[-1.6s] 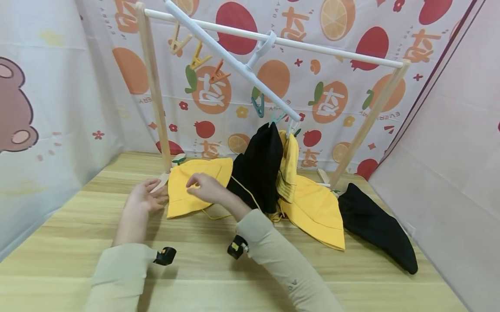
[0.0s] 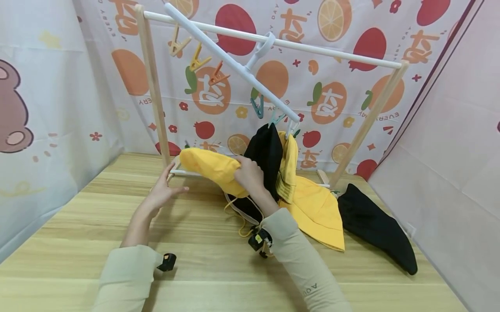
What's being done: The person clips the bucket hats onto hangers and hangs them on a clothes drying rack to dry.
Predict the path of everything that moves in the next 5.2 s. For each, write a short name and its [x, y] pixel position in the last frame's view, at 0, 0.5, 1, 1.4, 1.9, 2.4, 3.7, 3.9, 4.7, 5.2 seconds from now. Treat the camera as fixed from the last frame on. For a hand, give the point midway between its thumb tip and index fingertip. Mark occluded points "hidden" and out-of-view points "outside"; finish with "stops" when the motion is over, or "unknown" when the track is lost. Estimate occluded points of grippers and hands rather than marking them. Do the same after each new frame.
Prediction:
yellow bucket hat: [214, 169] [211, 181] [205, 178] [198, 167] [199, 164] [221, 152] [248, 144] [248, 143] [249, 144] [258, 145]
pale blue clip hanger: [241, 70] [241, 70] [241, 70] [241, 70] [241, 69] [241, 70] [241, 72] [241, 71] [273, 76] [273, 76]
left hand: [166, 175] [173, 184] [174, 175] [162, 160] [166, 156] [191, 147] [224, 134] [226, 134] [229, 165] [238, 175]
right hand: [223, 169] [238, 165] [233, 150] [247, 113] [244, 97] [242, 97] [243, 96] [243, 97] [251, 130] [257, 150]

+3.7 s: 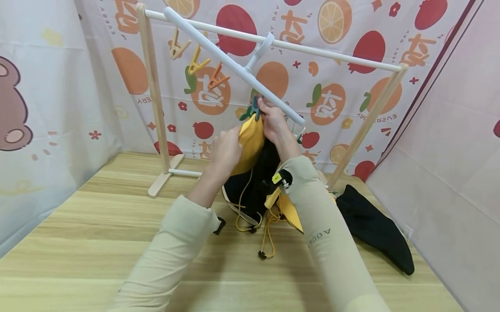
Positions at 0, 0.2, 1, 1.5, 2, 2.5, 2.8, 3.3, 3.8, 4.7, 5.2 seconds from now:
yellow bucket hat: [248, 144] [248, 142] [250, 143] [259, 145] [268, 140] [279, 144] [279, 144] [277, 153] stops
black bucket hat: [239, 192] [239, 192] [239, 192] [239, 192] [239, 192] [239, 192] [239, 192] [239, 192] [239, 192] [245, 183] [239, 181]
black bucket hat: [266, 170] [266, 170] [266, 170] [266, 170] [291, 144] [306, 145] [308, 141] [308, 161] stops
pale blue clip hanger: [242, 72] [242, 71] [274, 77] stops
left hand: [225, 134] [226, 134] [229, 165] [239, 175] [262, 177] [279, 182] [278, 184] [247, 221] [251, 215] [244, 218] [234, 209]
right hand: [243, 96] [244, 97] [252, 130] [258, 150] [266, 152] [279, 152] [273, 150] [235, 198] [253, 205] [252, 209] [239, 203]

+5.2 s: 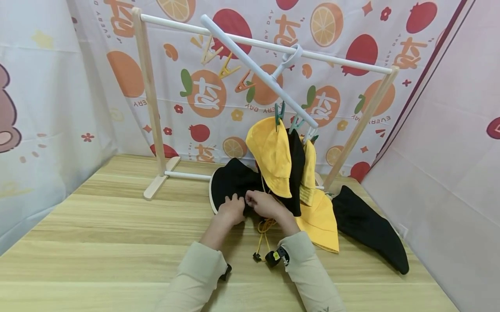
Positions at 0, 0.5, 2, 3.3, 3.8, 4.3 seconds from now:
black bucket hat: [234, 182] [232, 181] [228, 183] [216, 165] [219, 159] [224, 153]
left hand: [230, 210] [214, 200] [201, 187] [192, 154] [198, 146] [203, 141]
right hand: [235, 204] [244, 191] [228, 176] [246, 86] [241, 90] [242, 92]

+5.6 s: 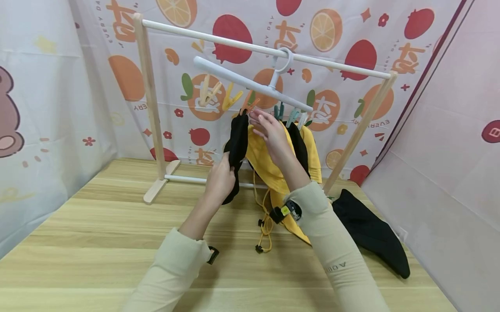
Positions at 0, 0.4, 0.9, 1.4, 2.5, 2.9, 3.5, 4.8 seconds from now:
black bucket hat: [236, 152] [233, 146] [222, 147] stops
yellow bucket hat: [292, 221] [292, 221] [292, 221] [304, 217] [277, 218] [278, 216] [277, 215] [271, 219]
left hand: [218, 159] [218, 158] [271, 184] [296, 252] [268, 240] [259, 228] [250, 216] [236, 218]
right hand: [245, 112] [271, 136] [338, 163] [320, 202] [292, 226] [293, 221] [291, 226] [285, 220]

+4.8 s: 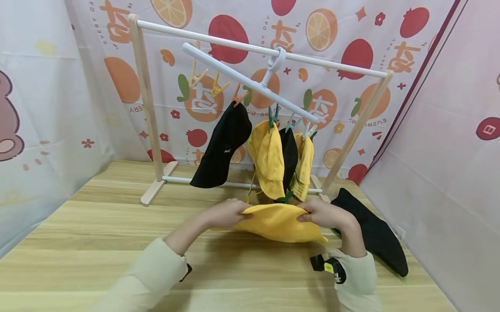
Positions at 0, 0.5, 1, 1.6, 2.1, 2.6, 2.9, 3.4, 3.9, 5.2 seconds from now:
black bucket hat: [223, 146] [223, 146] [223, 146] [223, 146] [223, 146] [213, 139] [213, 142] [248, 162] [248, 183] [248, 183]
yellow bucket hat: [275, 223] [229, 209] [169, 194] [131, 174] [138, 176] [129, 182] [134, 185] [156, 171] [189, 159] [203, 154]
pale blue clip hanger: [259, 88] [259, 88] [259, 88] [259, 88] [259, 88] [259, 88] [259, 88] [259, 88] [273, 92] [271, 95]
left hand: [238, 222] [197, 200] [139, 182] [102, 166] [108, 166] [108, 168] [111, 170] [130, 160] [164, 152] [178, 151]
right hand: [287, 222] [252, 203] [208, 181] [195, 129] [231, 147] [207, 113] [203, 119] [217, 117] [222, 98] [219, 94]

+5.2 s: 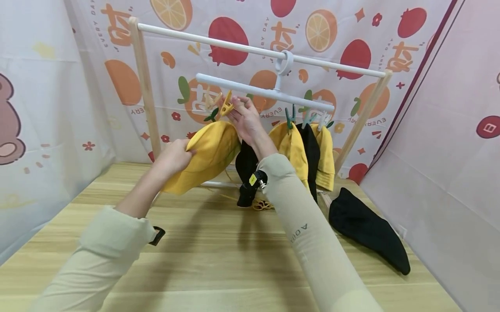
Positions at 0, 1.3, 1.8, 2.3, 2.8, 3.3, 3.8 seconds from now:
yellow bucket hat: [205, 155] [215, 157] [223, 159] [230, 159] [229, 160] [225, 159] [224, 160]
left hand: [180, 152] [191, 144] [210, 133] [219, 130] [214, 129] [207, 125] [212, 128]
right hand: [221, 95] [220, 101] stops

